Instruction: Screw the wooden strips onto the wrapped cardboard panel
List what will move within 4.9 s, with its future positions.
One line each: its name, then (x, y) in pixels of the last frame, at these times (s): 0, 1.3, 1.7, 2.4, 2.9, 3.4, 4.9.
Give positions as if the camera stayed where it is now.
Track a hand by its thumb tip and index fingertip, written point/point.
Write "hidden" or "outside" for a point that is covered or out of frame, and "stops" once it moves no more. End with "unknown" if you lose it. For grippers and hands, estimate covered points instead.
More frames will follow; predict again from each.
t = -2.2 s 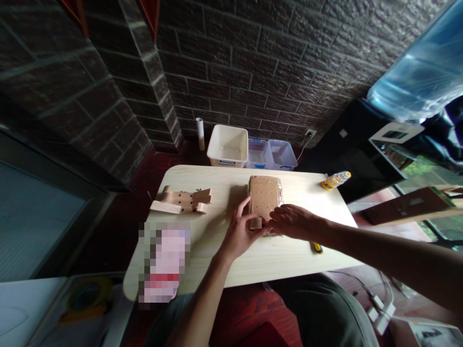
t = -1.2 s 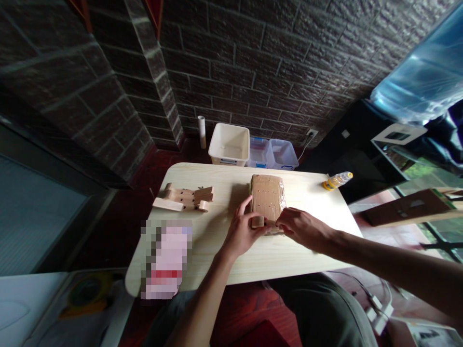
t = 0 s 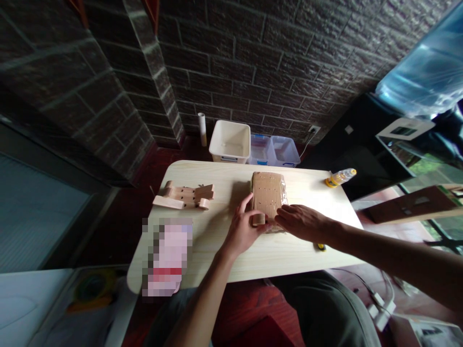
right hand: (280, 222)/(280, 225) (279, 223)/(276, 225) (277, 228)/(279, 227) (281, 220)/(282, 226) (279, 223)/(271, 222) (278, 224)/(270, 222) (322, 201)/(323, 196)

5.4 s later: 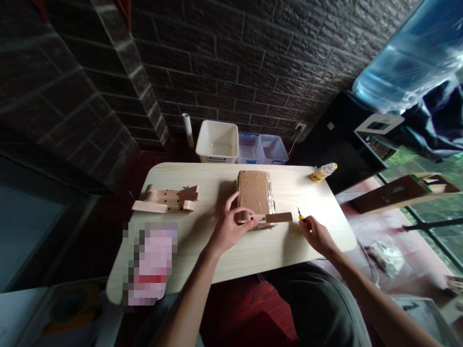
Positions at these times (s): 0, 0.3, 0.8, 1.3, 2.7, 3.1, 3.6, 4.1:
hooked wooden strip: (265, 218) (265, 219) (263, 220) (263, 218) (260, 219) (260, 219) (260, 219) (248, 218)
yellow and black screwdriver: (304, 223) (295, 196) (287, 192) (293, 191) (291, 178) (289, 174) (308, 196) (268, 178)
left hand: (256, 221)/(253, 216) (256, 220)/(253, 215) (255, 219)/(253, 214) (256, 219)/(253, 208) (256, 238)/(250, 240) (248, 232)/(241, 227) (236, 218)/(233, 214) (243, 207)/(242, 204)
right hand: (300, 221)/(305, 226) (292, 194)/(291, 202) (278, 205)/(284, 208) (285, 193)/(276, 199) (281, 178)/(275, 177) (279, 175)/(274, 176) (298, 197)/(296, 199) (263, 182)/(256, 189)

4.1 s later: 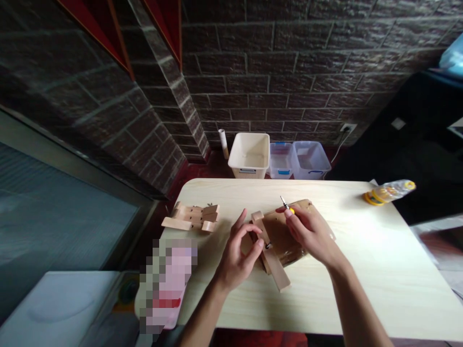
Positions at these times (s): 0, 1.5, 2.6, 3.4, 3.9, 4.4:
hooked wooden strip: (270, 251) (270, 258) stops
yellow and black screwdriver: (291, 211) (287, 211) (282, 231) (278, 234) stops
left hand: (260, 241)/(261, 236) (267, 248)/(269, 245) (268, 248)/(270, 244) (268, 249)/(264, 231) (266, 253)/(261, 227) (264, 248)/(259, 231)
right hand: (285, 213)/(278, 219) (290, 214)/(286, 210) (271, 240)/(275, 246) (267, 242)/(269, 248) stops

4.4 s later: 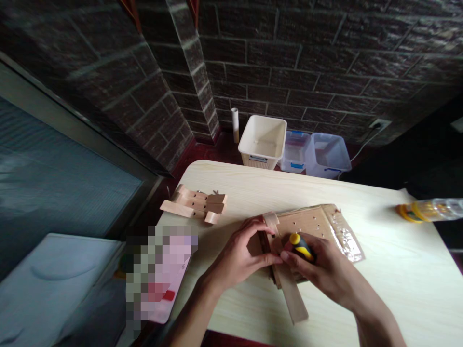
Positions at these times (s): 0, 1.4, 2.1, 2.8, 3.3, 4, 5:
yellow and black screwdriver: (302, 248) (297, 253) (295, 254) (292, 253) (290, 252) (295, 251) (289, 247)
left hand: (282, 261)/(276, 236) (273, 258)/(277, 252) (274, 259)/(276, 251) (273, 256)/(275, 251) (273, 255)/(276, 251) (278, 264)/(278, 254) (277, 258)/(280, 256)
right hand: (283, 255)/(286, 260) (281, 261)/(287, 266) (280, 263)/(285, 268) (279, 263)/(283, 266) (279, 262)/(283, 266) (280, 258)/(283, 262) (276, 256)/(278, 254)

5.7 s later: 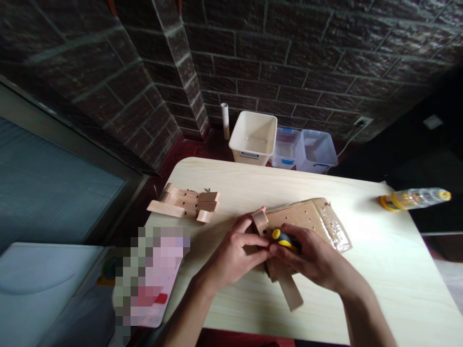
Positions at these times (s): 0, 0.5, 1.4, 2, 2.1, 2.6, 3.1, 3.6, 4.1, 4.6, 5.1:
yellow and black screwdriver: (285, 240) (286, 241) (284, 240) (270, 247) (270, 250) (264, 256) (266, 256) (265, 255) (264, 255) (267, 256) (268, 258)
left hand: (273, 252)/(277, 247) (274, 252)/(277, 248) (272, 251)/(276, 247) (270, 258)/(277, 242) (268, 265)/(276, 243) (271, 280)/(271, 245) (270, 279)/(271, 246) (270, 278)/(275, 244) (273, 280)/(279, 240) (263, 271)/(272, 239) (269, 261)/(266, 267)
right hand: (273, 250)/(273, 245) (273, 252)/(277, 254) (272, 251)/(271, 248) (279, 256)/(278, 253) (281, 257)/(277, 248) (278, 252)/(276, 258) (282, 252)/(277, 251) (278, 253)/(277, 254) (278, 254)/(281, 254) (279, 256)/(278, 254) (278, 263)/(279, 265)

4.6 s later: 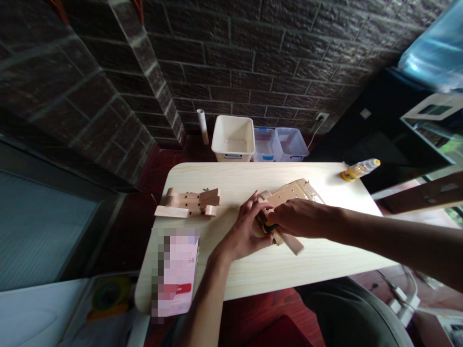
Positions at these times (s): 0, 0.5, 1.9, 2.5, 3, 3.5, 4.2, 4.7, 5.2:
hooked wooden strip: (281, 229) (280, 226) (279, 229) (280, 228) (280, 226) (281, 225) (274, 228) (254, 225) (268, 223)
yellow and black screwdriver: (270, 226) (271, 226) (270, 227) (272, 222) (282, 211) (303, 199) (308, 187) stops
left hand: (269, 235)/(272, 210) (273, 228)/(270, 234) (270, 227)/(268, 235) (271, 226)/(264, 223) (268, 219)/(262, 212) (267, 219)/(269, 210) (267, 221)/(270, 212) (245, 202)/(247, 204) (261, 211)/(259, 196)
right hand: (279, 222)/(277, 222) (279, 227)/(280, 229) (279, 224)/(280, 227) (280, 225)/(280, 224) (288, 216)/(285, 215) (295, 204)/(292, 207) (298, 188)/(295, 191) (300, 190)/(297, 192) (301, 188)/(300, 191)

